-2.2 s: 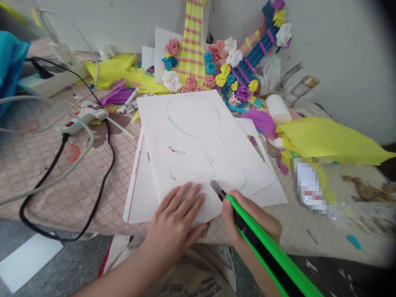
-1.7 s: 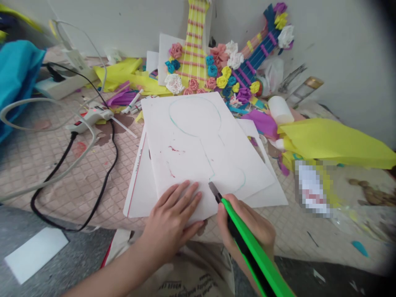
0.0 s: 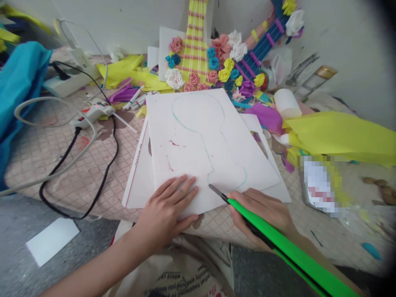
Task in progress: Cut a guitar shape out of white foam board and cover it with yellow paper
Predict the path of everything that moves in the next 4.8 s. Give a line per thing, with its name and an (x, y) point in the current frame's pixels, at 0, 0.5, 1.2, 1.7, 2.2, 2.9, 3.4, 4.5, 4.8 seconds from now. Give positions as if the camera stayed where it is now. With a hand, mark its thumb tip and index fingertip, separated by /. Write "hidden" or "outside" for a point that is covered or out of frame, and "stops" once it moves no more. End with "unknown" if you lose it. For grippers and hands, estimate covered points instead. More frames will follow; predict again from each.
green utility knife: (275, 242) (287, 237) (294, 233) (301, 234) (276, 230) (261, 225) (275, 227) hidden (219, 193)
left hand: (197, 214)/(199, 190) (195, 214)/(199, 190) (194, 214)/(199, 190) (191, 217)/(199, 191) (167, 209)/(182, 184) (166, 207)/(179, 184) (166, 207)/(180, 185) outside/(253, 267) (228, 216)/(219, 213)
right hand: (235, 205)/(227, 199) (240, 206)/(230, 199) (244, 206)/(233, 201) (248, 208)/(237, 204) (223, 201)/(213, 196) (224, 202)/(213, 198) (225, 204)/(215, 201) (212, 178)/(217, 161) (230, 177)/(227, 158)

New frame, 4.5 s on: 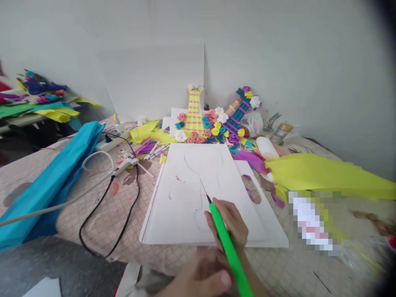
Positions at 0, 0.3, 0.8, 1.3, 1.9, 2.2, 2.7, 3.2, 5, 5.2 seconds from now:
green utility knife: (225, 241) (208, 217) (210, 214) (193, 201) (154, 146) (158, 151) stops
white foam board with guitar outline: (202, 188) (202, 188) (202, 188) (202, 188) (202, 188) (202, 188) (210, 185) (211, 168) (231, 156) (215, 163)
left hand: (231, 282)/(242, 282) (220, 239)/(219, 243) (219, 236)/(211, 214) (187, 212)/(190, 209) (158, 150)/(156, 145) (167, 174)/(164, 169) (177, 172)/(171, 160) (172, 174)/(159, 161) (178, 198)/(183, 189) (185, 196)/(181, 188)
right hand: (211, 214)/(211, 201) (222, 212)/(218, 198) (216, 213)/(204, 209) (199, 228)/(198, 207) (256, 218)/(252, 212) (245, 203)/(247, 194) (261, 203)/(271, 194) (237, 200)/(280, 184) (274, 209)/(267, 198) (271, 204)/(286, 189)

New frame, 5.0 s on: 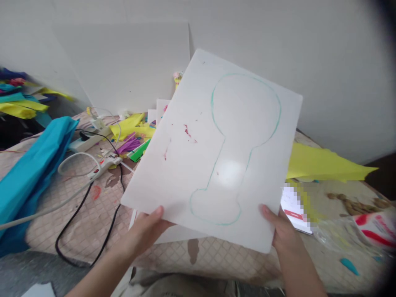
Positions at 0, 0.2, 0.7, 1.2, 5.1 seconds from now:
white foam board with guitar outline: (218, 153) (202, 160) (205, 172) (204, 176) (204, 185)
left hand: (163, 201)/(169, 189) (171, 198)/(168, 188) (169, 198)/(165, 184) (172, 196)/(168, 185) (141, 166)/(135, 166)
right hand: (260, 201)/(254, 190) (257, 198)/(272, 181) (200, 223)/(190, 208) (201, 219)/(192, 207) (270, 204)/(276, 191)

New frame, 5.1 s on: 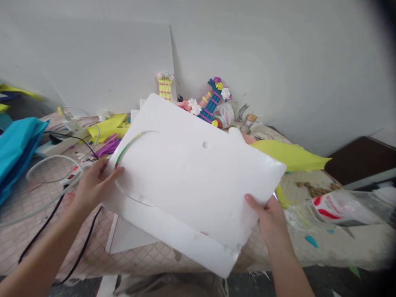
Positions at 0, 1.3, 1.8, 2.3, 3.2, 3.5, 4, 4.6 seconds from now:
green utility knife: (123, 152) (123, 152) hidden hidden (180, 223) (189, 222) (236, 213) (238, 225)
white foam board with guitar outline: (189, 183) (207, 189) (195, 191) (180, 192) (180, 192) (180, 192) (180, 192) (175, 196)
left hand: (122, 169)/(116, 169) (115, 148)/(117, 142) unknown
right hand: (246, 195)/(253, 184) (240, 203)/(243, 194) unknown

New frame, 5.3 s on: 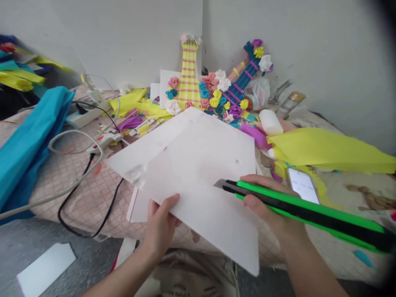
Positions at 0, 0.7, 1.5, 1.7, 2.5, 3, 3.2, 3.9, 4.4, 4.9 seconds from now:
green utility knife: (297, 211) (249, 209) (242, 219) (243, 219) (246, 236) (237, 246) (237, 246) (264, 229) (256, 234) (240, 229)
white foam board with guitar outline: (197, 172) (195, 178) (188, 172) (191, 175) (199, 184) (201, 185) (202, 187) (206, 189) (186, 158) (186, 160)
left hand: (179, 193)/(171, 193) (161, 187)/(163, 185) (162, 192)/(162, 190) (161, 191)/(162, 189) (163, 193)/(165, 192) (166, 194)/(167, 193) (167, 195)/(168, 195) (154, 188)/(162, 193) (175, 200)/(178, 218) unknown
right hand: (242, 194)/(241, 179) (207, 193)/(206, 182) (201, 195)/(201, 190) (202, 196)/(200, 192) (205, 206)/(203, 197) (208, 216)/(208, 202) (209, 218)/(209, 205) (227, 209)/(222, 196) (223, 210)/(221, 199) (199, 206)/(198, 193)

